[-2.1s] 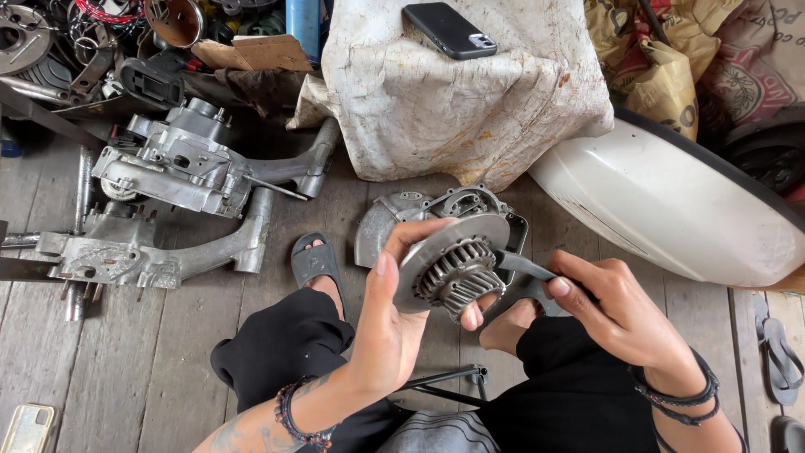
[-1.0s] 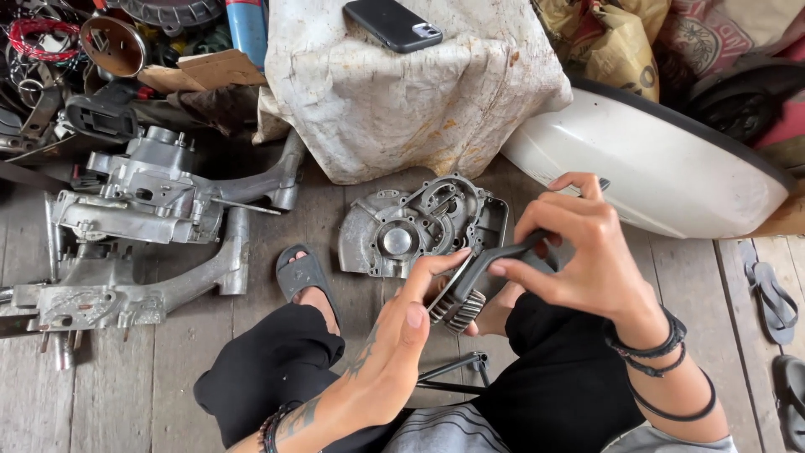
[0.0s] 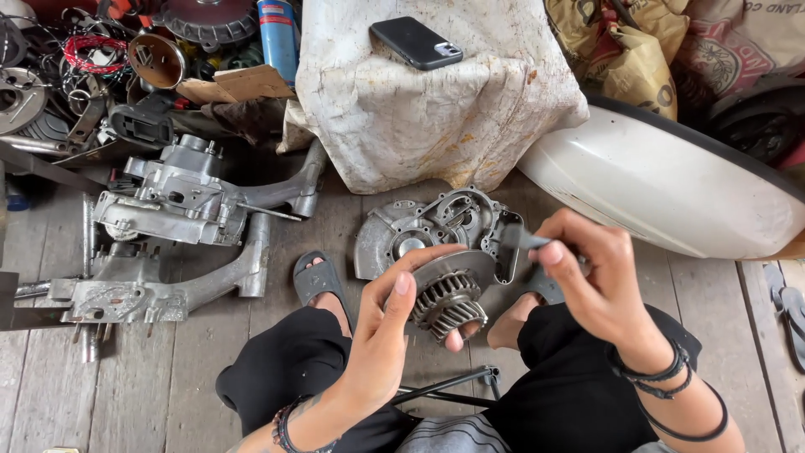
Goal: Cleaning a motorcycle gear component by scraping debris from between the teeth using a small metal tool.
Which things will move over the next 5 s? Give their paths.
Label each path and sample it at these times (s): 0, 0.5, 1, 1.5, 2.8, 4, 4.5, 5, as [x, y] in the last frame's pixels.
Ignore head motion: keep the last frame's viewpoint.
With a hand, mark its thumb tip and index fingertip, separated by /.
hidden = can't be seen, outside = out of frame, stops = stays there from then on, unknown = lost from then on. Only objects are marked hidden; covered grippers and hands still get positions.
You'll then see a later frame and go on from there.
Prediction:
metal gear with round plate: [448, 292] [445, 296] [449, 300] [425, 282] [428, 285] [436, 308] [444, 310] [444, 311]
dark long-handled wire brush: [543, 244] [515, 265] [551, 225] [481, 284] [504, 250] [532, 260] [548, 252] [556, 255]
left hand: [410, 272]/[466, 257] [415, 289]/[464, 247] [413, 280]/[471, 279] [371, 267]/[438, 253] [379, 269]/[452, 246] [408, 300]/[458, 264] [419, 301]/[466, 262] [419, 303]/[465, 264]
right hand: [546, 246]/[537, 262] [505, 266]/[525, 270] [535, 229]/[548, 247] [482, 286]/[498, 303] [487, 251]/[481, 242] [486, 277]/[507, 248] [489, 272]/[519, 249] [489, 275]/[523, 253]

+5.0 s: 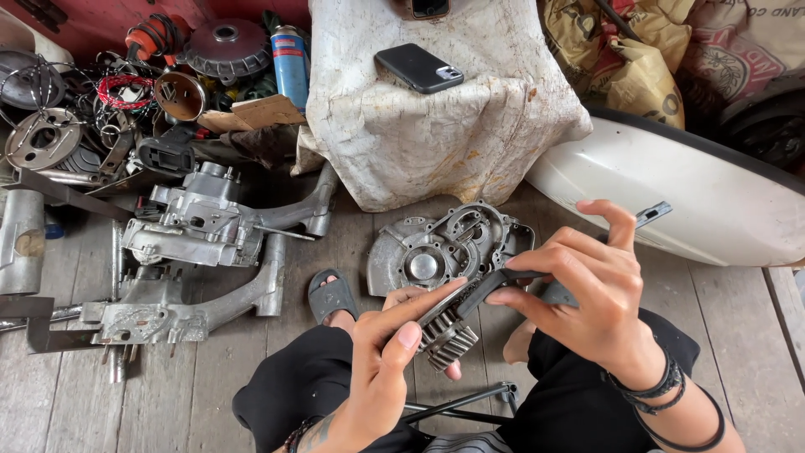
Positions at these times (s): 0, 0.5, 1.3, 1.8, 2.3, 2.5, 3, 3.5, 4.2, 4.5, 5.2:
metal gear with round plate: [443, 327] [439, 325] [455, 333] [463, 335] [463, 334] [461, 331] [458, 332] [465, 317] [477, 317] [475, 311] [473, 310]
dark long-handled wire brush: [551, 269] [538, 266] [519, 278] [528, 279] [531, 279] [533, 274] [535, 270] [534, 261] [562, 269] [566, 270] [572, 270]
left hand: [417, 320]/[463, 280] [409, 319]/[458, 278] [413, 332]/[466, 281] [422, 346]/[472, 292] [426, 349]/[472, 293] [423, 355]/[470, 297] [423, 353]/[470, 298] [414, 334]/[474, 269] [444, 344]/[480, 298] [442, 344]/[479, 296] [441, 350]/[478, 297]
right hand: [487, 291]/[519, 268] [487, 289]/[515, 263] [485, 308]/[504, 275] [491, 315]/[513, 281] [491, 316]/[512, 283] [493, 310]/[516, 276] [493, 314]/[516, 279] [532, 288]/[518, 256] [468, 377]/[523, 296] [472, 367]/[531, 289] [471, 366]/[532, 289]

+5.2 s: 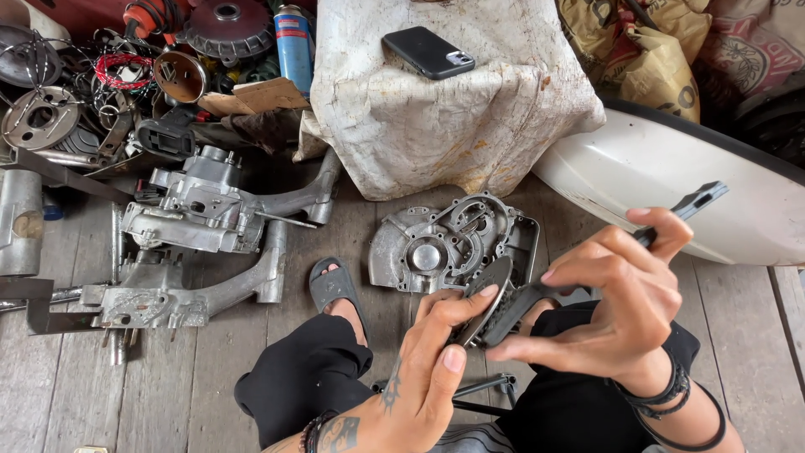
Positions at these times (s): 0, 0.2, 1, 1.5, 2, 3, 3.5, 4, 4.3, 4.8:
metal gear with round plate: [484, 306] [484, 305] [485, 304] [482, 303] [481, 305] [479, 306] [477, 308] [483, 313] [478, 309] [480, 323]
dark long-handled wire brush: [591, 268] [589, 270] [592, 270] [593, 268] [591, 271] [581, 269] [575, 269] [574, 271] [590, 263] [559, 232]
left hand: [451, 347]/[488, 292] [452, 346]/[487, 291] [450, 348]/[485, 292] [452, 350]/[486, 293] [453, 348]/[485, 291] [449, 348]/[482, 292] [448, 349]/[483, 292] [447, 340]/[478, 288] [442, 320]/[482, 287] [436, 287]/[484, 297]
right hand: [481, 364]/[547, 286] [479, 368]/[542, 289] [477, 362]/[544, 285] [477, 362]/[547, 284] [476, 364]/[543, 285] [471, 362]/[540, 287] [472, 361]/[537, 287] [464, 361]/[530, 288] [478, 337]/[542, 267] [518, 269]/[515, 267]

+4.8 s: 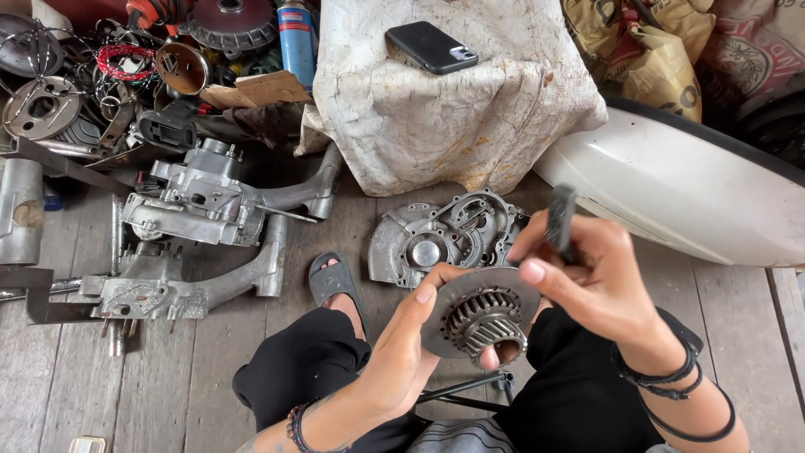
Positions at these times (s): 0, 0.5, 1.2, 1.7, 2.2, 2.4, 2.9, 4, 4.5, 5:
metal gear with round plate: [481, 316] [524, 308] [525, 294] [532, 276] [546, 278] [539, 279] [530, 284] stops
dark long-handled wire brush: [561, 226] [620, 249] [618, 235] [628, 217] [629, 212] [630, 217] [628, 226] [620, 229] [627, 233] [629, 236]
left hand: [438, 280]/[485, 291] [440, 307]/[470, 288] [469, 302]/[465, 279] [489, 323]/[475, 264] [481, 329]/[489, 270] [482, 330]/[474, 266] [467, 332]/[474, 265] [456, 322]/[466, 256] [455, 323]/[468, 255] [455, 330]/[469, 254]
right hand: [520, 262]/[517, 261] [575, 249]/[563, 273] [580, 230]/[564, 256] [593, 210]/[580, 252] [596, 208]/[588, 253] [596, 213]/[586, 253] [594, 219]/[577, 254] [584, 225]/[573, 257] [590, 228]/[576, 257] [589, 232]/[578, 263]

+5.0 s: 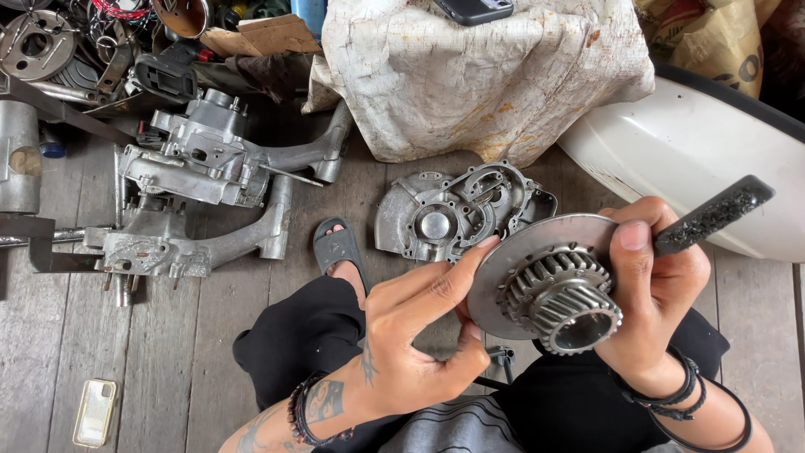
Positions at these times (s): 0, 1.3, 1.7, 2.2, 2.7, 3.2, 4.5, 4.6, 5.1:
metal gear with round plate: [550, 283] [541, 269] [545, 279] [548, 280] [549, 286] [495, 239] [450, 248] stops
dark long-handled wire brush: [682, 234] [666, 220] [670, 227] [679, 230] [672, 231] [657, 181] [608, 238] [611, 237] [600, 240]
left hand: [464, 324]/[488, 243] [513, 308]/[474, 221] [480, 300]/[482, 238] [479, 326]/[489, 240] [459, 317]/[492, 256] [443, 217]/[508, 213] [367, 261]/[462, 223] [368, 257]/[453, 214] [371, 248]/[453, 208]
right hand: [634, 227]/[611, 259] [623, 215]/[604, 249] [626, 222]/[606, 256] [630, 223]/[611, 254] [625, 225]/[601, 253] [643, 230]/[589, 182] [457, 316]/[533, 269] [469, 302]/[540, 261] [459, 321]/[529, 264]

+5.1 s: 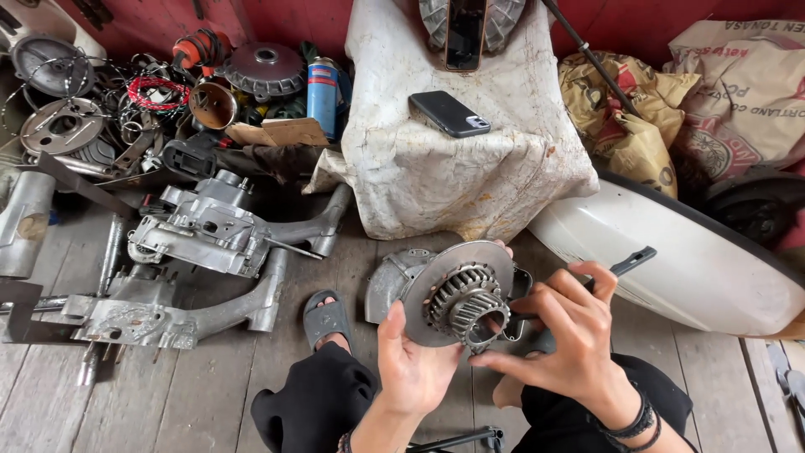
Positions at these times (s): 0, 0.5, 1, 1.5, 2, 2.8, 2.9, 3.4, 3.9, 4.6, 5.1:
metal gear with round plate: [460, 296] [462, 294] [463, 299] [443, 300] [447, 297] [444, 293] [447, 296] [455, 299] [456, 294] [448, 297] [444, 296]
dark long-handled wire brush: [572, 292] [575, 289] [585, 274] [510, 298] [530, 289] [536, 288] [524, 303] [542, 291] [554, 292] [526, 328] [512, 333]
left hand: [396, 300]/[461, 269] [401, 294]/[458, 267] [410, 294]/[458, 275] [452, 317]/[460, 278] [449, 308]/[452, 269] [445, 295]/[442, 266] [452, 299]/[454, 275] [468, 299]/[471, 288] [458, 289]/[462, 278] [453, 298]/[451, 273] [454, 298]/[458, 281]
right hand: [470, 362]/[521, 313] [488, 337]/[538, 296] [505, 316]/[547, 279] [511, 293]/[508, 310] [527, 292]/[520, 292] [527, 289]/[524, 295] [521, 301]/[520, 305] [522, 292]/[526, 288] [534, 290]/[540, 287] [518, 300]/[521, 318] [506, 302]/[498, 326]

